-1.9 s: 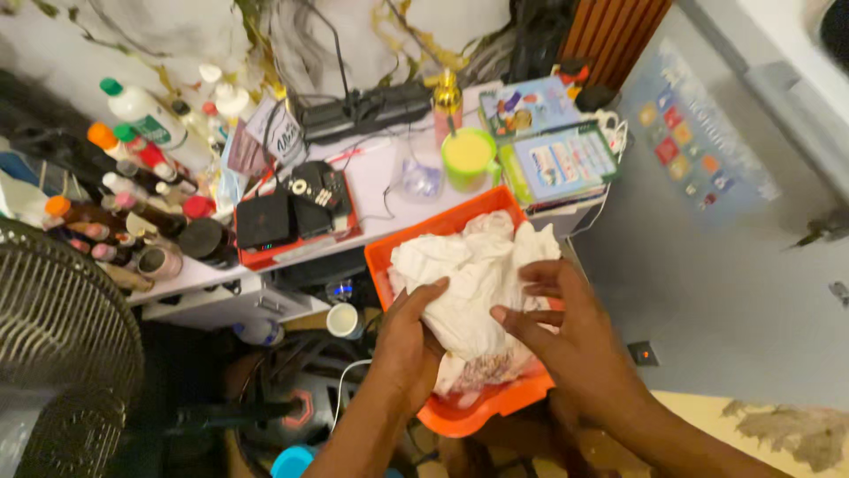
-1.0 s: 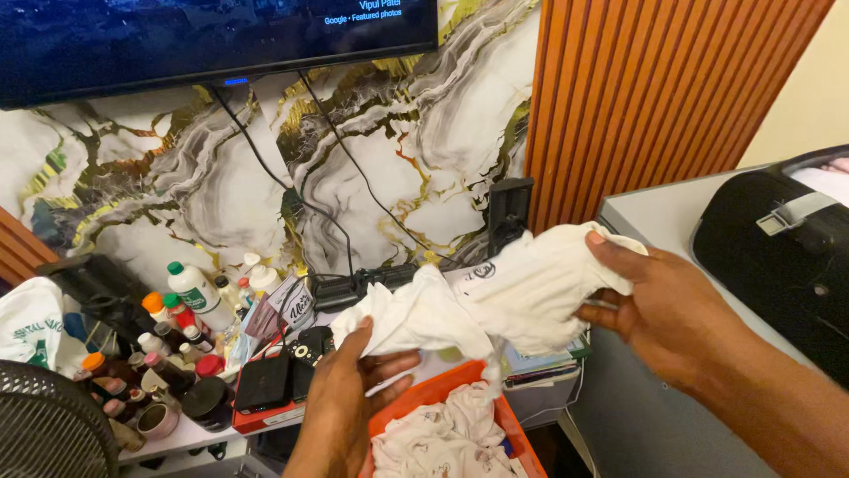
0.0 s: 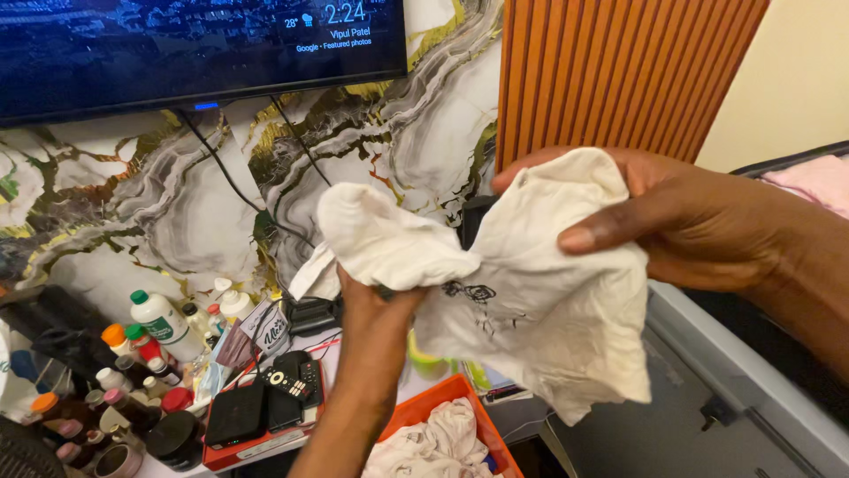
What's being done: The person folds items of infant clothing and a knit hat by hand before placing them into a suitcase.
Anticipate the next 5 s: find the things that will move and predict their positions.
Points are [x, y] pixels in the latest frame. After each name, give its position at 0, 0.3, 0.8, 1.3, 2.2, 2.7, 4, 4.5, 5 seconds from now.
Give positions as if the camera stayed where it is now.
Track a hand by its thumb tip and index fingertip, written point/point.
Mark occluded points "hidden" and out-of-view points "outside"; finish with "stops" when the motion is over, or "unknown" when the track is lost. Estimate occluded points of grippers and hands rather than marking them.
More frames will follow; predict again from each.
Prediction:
white baby top with ballerina print: [524, 292] [551, 332] [532, 342] [466, 299] [492, 350] [530, 346] [541, 299] [498, 282] [529, 354]
left hand: [411, 270]/[381, 233] [418, 283]/[425, 269] [423, 259]/[467, 300] [418, 222]/[464, 225] [476, 251]/[496, 248] [481, 222]/[523, 218] [498, 203]/[514, 200] [431, 190]/[474, 185] [493, 275]/[445, 250]
right hand: [572, 252]/[503, 204] [563, 199]/[534, 195] [506, 245]/[496, 230] [538, 224]/[531, 205] [524, 308]/[525, 293] [549, 272]/[539, 255] [568, 230]/[550, 217] [530, 244]/[504, 197] [562, 250]/[555, 236]

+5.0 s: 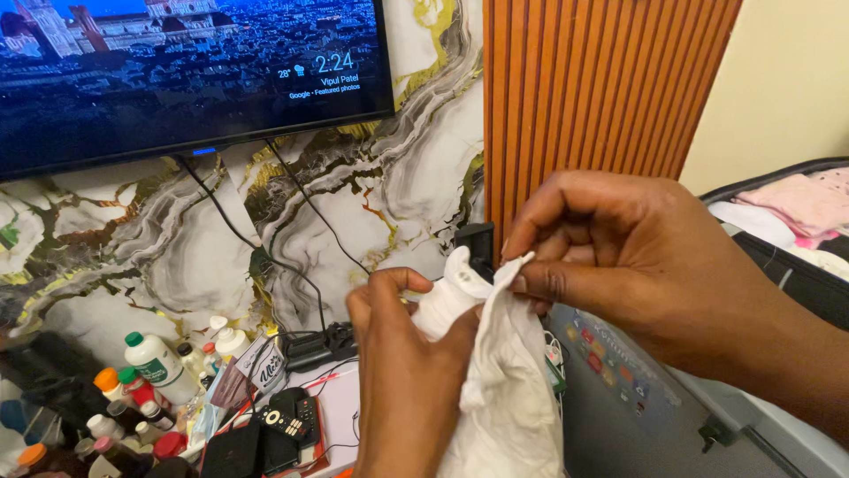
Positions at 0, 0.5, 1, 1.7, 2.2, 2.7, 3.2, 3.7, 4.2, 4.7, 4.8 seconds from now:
white baby top with ballerina print: [504, 378] [499, 414] [521, 368] [526, 363] [516, 334] [559, 297] [522, 245] [538, 321] [512, 292] [511, 317] [483, 336]
left hand: [468, 303]/[420, 281] [487, 305]/[486, 328] [469, 232]/[497, 248] [530, 225]/[538, 227] [441, 162]/[478, 163] [487, 266]/[512, 239] [521, 51]/[512, 160] [496, 129]/[539, 169] [457, 143]/[443, 97] [482, 197]/[481, 221] [478, 222]/[471, 235]
right hand: [526, 278]/[519, 264] [533, 354]/[514, 343] [529, 260]/[521, 246] [542, 234]/[529, 191] [594, 127]/[566, 141] [625, 69]/[606, 73] [603, 36]/[657, 6] [615, 184]/[584, 141] [593, 191]/[521, 158] [570, 289]/[536, 241] [574, 242]/[531, 255]

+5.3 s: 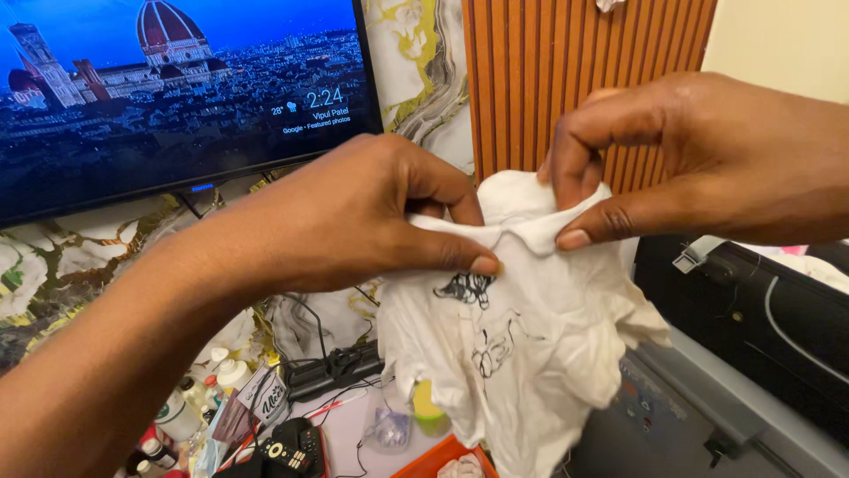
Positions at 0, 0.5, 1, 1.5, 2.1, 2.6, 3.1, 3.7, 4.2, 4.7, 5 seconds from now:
white baby top with ballerina print: [511, 325] [461, 315] [582, 335] [578, 323] [539, 305] [538, 270] [525, 242] [511, 208] [474, 292] [477, 262] [460, 246]
left hand: [498, 281]/[487, 264] [475, 196]/[453, 189] [449, 232]/[486, 212] [478, 233]/[478, 183] [456, 272]/[458, 220] [451, 219]/[444, 231] [405, 90]/[443, 108] [430, 97]/[448, 74] [417, 226]/[401, 221] [441, 170]/[423, 180] [464, 148]/[432, 145]
right hand: [593, 249]/[582, 217] [531, 269]/[487, 259] [574, 249]/[552, 233] [690, 214]/[690, 160] [619, 231]/[613, 207] [606, 128]/[598, 124] [621, 51]/[587, 68] [646, 8]/[608, 38] [497, 171]/[500, 178] [466, 175]/[480, 153] [467, 162]/[449, 139]

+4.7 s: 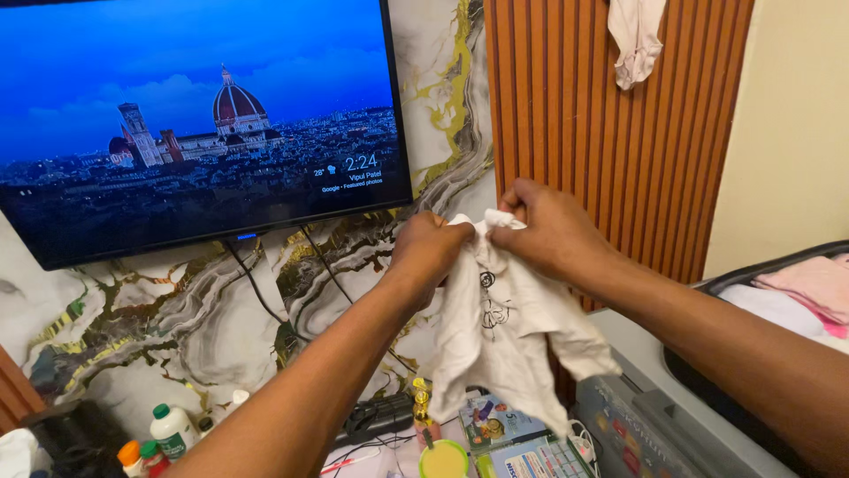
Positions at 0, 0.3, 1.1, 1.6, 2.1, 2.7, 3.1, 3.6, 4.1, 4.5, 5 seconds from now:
white baby top with ballerina print: [504, 319] [487, 303] [573, 271] [595, 257] [609, 241] [536, 318] [501, 302] [542, 348] [549, 353] [547, 263] [587, 307]
left hand: [470, 231]/[453, 240] [492, 213]/[462, 209] [454, 299]/[465, 288] [492, 320]/[514, 305] [426, 264]/[440, 241] [481, 261]/[484, 237] [508, 245]/[482, 224] [476, 213]/[439, 195] [534, 226]/[545, 246] [546, 192]/[540, 196] [562, 266]/[562, 254]
right hand: [493, 237]/[507, 216] [494, 227]/[477, 205] [553, 194]/[537, 188] [569, 158]/[551, 153] [633, 164]/[606, 169] [519, 245]/[530, 237] [511, 260]/[490, 228] [532, 247]/[529, 231] [536, 252]/[534, 219] [624, 263]/[570, 312] [618, 274]/[575, 267]

